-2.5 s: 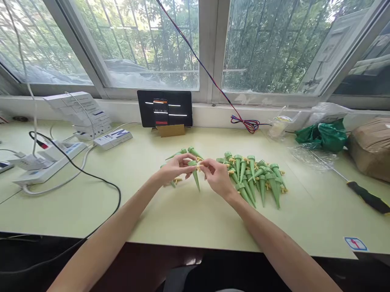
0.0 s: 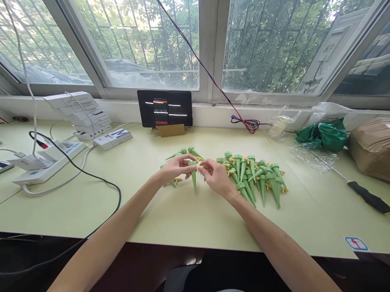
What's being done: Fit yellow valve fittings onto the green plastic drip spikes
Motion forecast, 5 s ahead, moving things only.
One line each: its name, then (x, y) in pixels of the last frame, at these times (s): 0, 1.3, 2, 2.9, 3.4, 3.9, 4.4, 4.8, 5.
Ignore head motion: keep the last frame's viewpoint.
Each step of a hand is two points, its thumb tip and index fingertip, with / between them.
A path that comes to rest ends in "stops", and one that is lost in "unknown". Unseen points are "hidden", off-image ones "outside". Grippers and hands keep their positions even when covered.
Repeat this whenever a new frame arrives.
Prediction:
right hand: (198, 167)/(199, 169) (199, 165)/(203, 179) (199, 166)/(201, 175) (199, 165)/(203, 177) (199, 168)/(200, 174) (199, 168)/(199, 172) stops

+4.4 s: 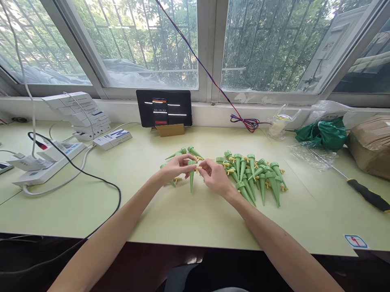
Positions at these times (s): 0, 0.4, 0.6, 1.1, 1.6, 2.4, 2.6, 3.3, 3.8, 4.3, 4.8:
right hand: (198, 168)/(199, 170) (199, 169)/(198, 171) (198, 168)/(198, 171) (200, 168)/(200, 174) (199, 166)/(202, 177) (199, 168)/(203, 178) (199, 167)/(203, 178) (199, 168)/(200, 174) (199, 167)/(202, 177) stops

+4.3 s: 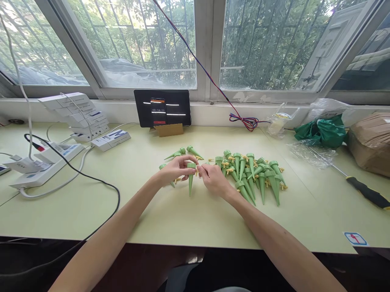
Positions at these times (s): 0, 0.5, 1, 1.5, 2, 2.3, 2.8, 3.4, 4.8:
green plastic drip spike: (191, 178) (191, 178) (191, 178) (192, 177) (196, 173) (196, 172) (194, 171) (193, 169) (218, 157)
yellow valve fitting: (197, 171) (197, 170) (197, 171) (198, 170) (200, 167) (200, 164) (198, 164) (199, 162) hidden
left hand: (198, 171)/(198, 167) (197, 170)/(198, 167) (198, 171)/(198, 167) (198, 169)/(198, 166) (198, 167)/(199, 162) (196, 164)/(198, 159) (197, 161)/(200, 169) (197, 161)/(196, 170) (195, 156)/(192, 164)
right hand: (198, 166)/(201, 178) (197, 165)/(202, 179) (197, 165)/(202, 179) (198, 163)/(204, 179) (201, 160)/(204, 174) (202, 159)/(202, 166) (198, 164)/(200, 169) (197, 163)/(199, 166) (215, 159)/(217, 152)

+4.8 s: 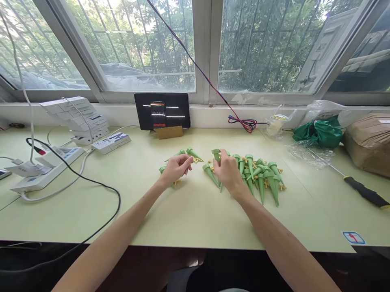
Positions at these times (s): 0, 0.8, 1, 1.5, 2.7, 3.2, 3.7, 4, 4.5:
right hand: (215, 160)/(217, 154) (221, 163)/(222, 154) (221, 163)/(222, 155) (221, 164)/(221, 159) (191, 190)/(190, 190) (191, 190)/(190, 189) (191, 190)/(191, 190) (191, 189)/(191, 190) (191, 184)/(191, 188)

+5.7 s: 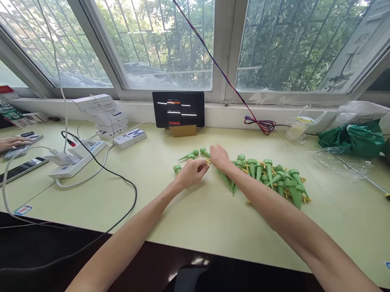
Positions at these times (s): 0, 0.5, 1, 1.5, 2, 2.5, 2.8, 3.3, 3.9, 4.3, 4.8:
green plastic drip spike: (206, 153) (205, 154) (208, 150) (205, 153) (201, 159) (199, 161) (199, 161) (198, 161) (193, 160) (199, 163) (200, 164)
yellow valve fitting: (213, 161) (213, 161) (213, 161) (213, 161) (213, 161) (213, 161) (208, 161) (205, 161) (205, 160) (214, 178) (207, 188)
left hand: (208, 167)/(204, 174) (209, 169)/(205, 175) (209, 167)/(205, 175) (199, 146)/(198, 149) (204, 152)/(200, 153) (203, 152)/(200, 153) (202, 151)/(200, 153) (202, 149)/(199, 153) (196, 149)/(198, 153) (202, 151)/(203, 156) (205, 151)/(206, 157)
right hand: (215, 154)/(211, 154) (208, 154)/(208, 155) (208, 151)/(209, 152) (206, 155)/(207, 158) (201, 163)/(204, 164) (210, 156)/(209, 154) (210, 161)/(209, 161) (211, 163)/(206, 164) (212, 160)/(206, 160) (214, 179)/(208, 177) (204, 189)/(202, 195)

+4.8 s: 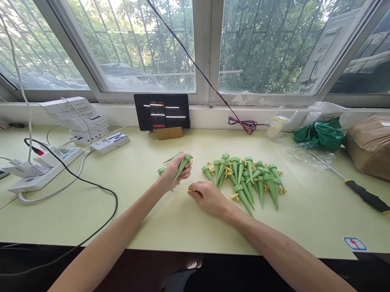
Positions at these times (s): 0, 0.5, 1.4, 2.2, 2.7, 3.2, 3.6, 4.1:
green plastic drip spike: (182, 166) (182, 167) (183, 169) (185, 172) (188, 174) (190, 176) (191, 177) (193, 179)
yellow valve fitting: (191, 190) (189, 189) (192, 185) (196, 179) (196, 176) (199, 172) stops
left hand: (189, 154)/(190, 160) (188, 154)/(192, 161) (189, 156)/(193, 164) (191, 159)/(195, 165) (192, 161)/(195, 164) (194, 163)/(198, 167) stops
right hand: (190, 192)/(188, 197) (189, 190)/(185, 193) (197, 187)/(184, 184) (195, 178)/(189, 179) (196, 175)/(192, 177) (199, 172)/(197, 173) (200, 172)/(198, 173) (201, 170)/(201, 172)

